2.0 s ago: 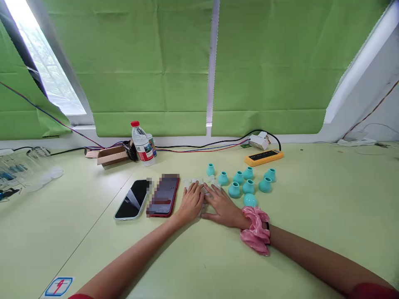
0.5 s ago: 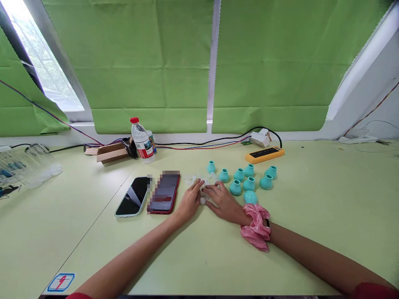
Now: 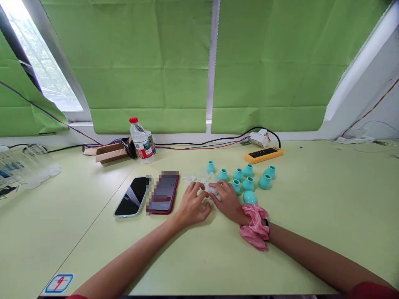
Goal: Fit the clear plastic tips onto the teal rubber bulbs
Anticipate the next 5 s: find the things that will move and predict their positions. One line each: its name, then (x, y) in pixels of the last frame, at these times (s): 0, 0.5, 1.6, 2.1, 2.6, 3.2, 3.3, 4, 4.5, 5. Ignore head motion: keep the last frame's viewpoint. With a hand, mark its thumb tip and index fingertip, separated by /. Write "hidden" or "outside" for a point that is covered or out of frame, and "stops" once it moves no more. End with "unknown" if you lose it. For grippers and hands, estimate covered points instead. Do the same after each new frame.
clear plastic tip: hidden (212, 193) (210, 205) (209, 205) (211, 206) (209, 206) (209, 206) (208, 206) (208, 206) (207, 209)
left hand: (208, 203)/(210, 198) (202, 195)/(202, 195) (206, 205)/(210, 202) (204, 205)/(210, 201) (205, 208)/(213, 204) (211, 210)/(210, 204) (212, 210)/(211, 201) (211, 212)/(211, 202) (211, 211)/(211, 204) (214, 217)/(207, 200)
right hand: (212, 192)/(208, 187) (215, 196)/(207, 190) (207, 209)/(209, 203) (207, 209)/(208, 203) (208, 208)/(211, 203) (210, 211)/(210, 207) (211, 210)/(211, 207) (212, 209)/(213, 207) (211, 210)/(210, 205) (212, 214)/(201, 207)

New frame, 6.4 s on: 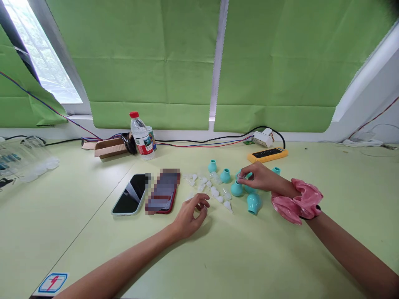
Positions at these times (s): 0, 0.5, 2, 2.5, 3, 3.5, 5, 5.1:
teal rubber bulb: (238, 189) (238, 189) hidden (200, 208) (200, 209) (196, 206) (197, 212) (198, 212)
clear plastic tip: (239, 179) (240, 179) hidden (216, 200) (213, 198) (209, 197) (209, 203) (210, 203)
left hand: (205, 209)/(209, 202) (205, 208)/(209, 201) (208, 212)/(212, 205) (217, 215)/(213, 205) (214, 213)/(213, 206) (207, 205)/(207, 199) (211, 209)/(212, 205) (211, 210)/(212, 203)

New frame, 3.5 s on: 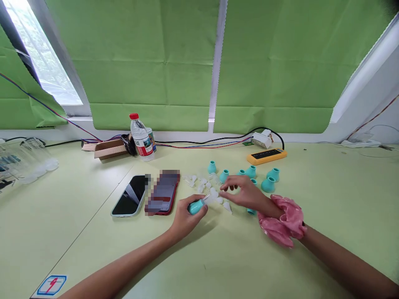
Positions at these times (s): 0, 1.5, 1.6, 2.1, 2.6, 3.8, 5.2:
teal rubber bulb: (196, 207) (197, 213) (197, 212) (232, 157) (233, 164) stops
clear plastic tip: (209, 198) (208, 204) (209, 203) (241, 146) (235, 155) stops
left hand: (207, 205)/(206, 200) (211, 210)/(212, 206) (211, 210)/(212, 203) (204, 207)/(208, 196) (199, 201)/(203, 191) (203, 195)/(208, 192) (203, 196)/(207, 194)
right hand: (220, 193)/(220, 192) (216, 205)/(221, 201) (216, 206)/(221, 202) (242, 142)/(244, 141) (235, 153)/(235, 153) (215, 196)/(211, 185) (222, 188)/(218, 186)

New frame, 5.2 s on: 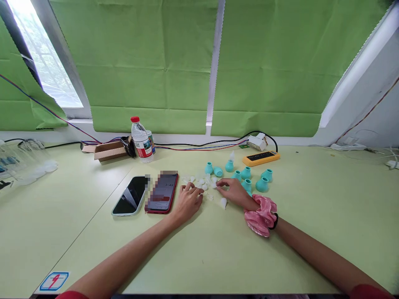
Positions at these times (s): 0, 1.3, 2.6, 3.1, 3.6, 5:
teal rubber bulb: hidden (240, 193) (230, 196) stops
clear plastic tip: hidden (207, 182) (214, 201) (212, 201) (211, 202) (232, 182)
left hand: (201, 195)/(204, 194) (196, 187)/(198, 185) (211, 201)/(215, 196) (208, 202)/(214, 195) (210, 203)/(213, 199) (211, 204)/(211, 202)
right hand: (218, 187)/(215, 186) (206, 187)/(206, 182) (215, 197)/(215, 201) (214, 198)/(216, 205) (214, 199)/(214, 205) (230, 186)/(231, 182)

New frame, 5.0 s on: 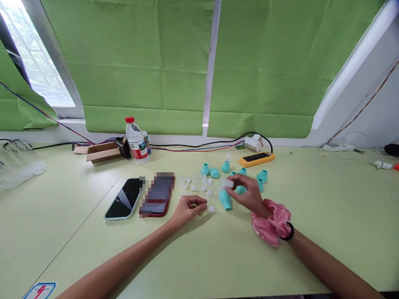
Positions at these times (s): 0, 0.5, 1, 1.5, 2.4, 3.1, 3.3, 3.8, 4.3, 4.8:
teal rubber bulb: (241, 189) (241, 189) (239, 187) (213, 199) (189, 197) (196, 202) (198, 203) (199, 203) (191, 198) (190, 198)
teal rubber bulb: (225, 199) (225, 199) (225, 199) (225, 199) (225, 199) (225, 199) (225, 199) (224, 219) (219, 203) (219, 203)
clear plastic tip: (228, 184) (238, 179) (228, 179) (203, 192) (205, 192) (206, 197) (207, 197) (204, 194) (202, 191) (201, 190)
clear plastic cone cap: (211, 209) (211, 209) (211, 209) (211, 209) (211, 209) (211, 209) (211, 209) (211, 209) (211, 209) (210, 197)
left hand: (208, 206)/(208, 204) (206, 208)/(209, 211) (207, 208)/(210, 208) (211, 211)/(210, 208) (194, 196)/(195, 193) (206, 204)/(204, 197) (205, 204)/(205, 195) (202, 203)/(205, 194) (199, 198)/(197, 193) (200, 197)/(198, 191)
right hand: (227, 188)/(228, 183) (237, 183)/(237, 178) (227, 184)/(227, 178) (201, 198)/(200, 190) (203, 197)/(202, 190) (204, 186)/(206, 194) (203, 185)/(205, 192) (202, 188)/(206, 193) (206, 184)/(207, 188) (212, 203)/(210, 198)

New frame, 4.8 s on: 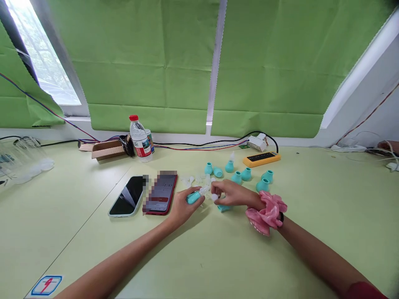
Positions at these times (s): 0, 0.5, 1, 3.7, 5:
teal rubber bulb: (193, 198) (194, 200) (196, 205) (241, 167) (241, 167)
clear plastic tip: (204, 190) (207, 195) (209, 200) hidden (244, 158)
left hand: (203, 197)/(201, 190) (207, 201)/(205, 197) (209, 204)/(208, 202) (194, 202)/(202, 196) (199, 199)/(205, 201)
right hand: (215, 203)/(214, 198) (215, 202)/(213, 195) (216, 207)/(215, 201) (246, 153)/(249, 150) (209, 202)/(206, 189)

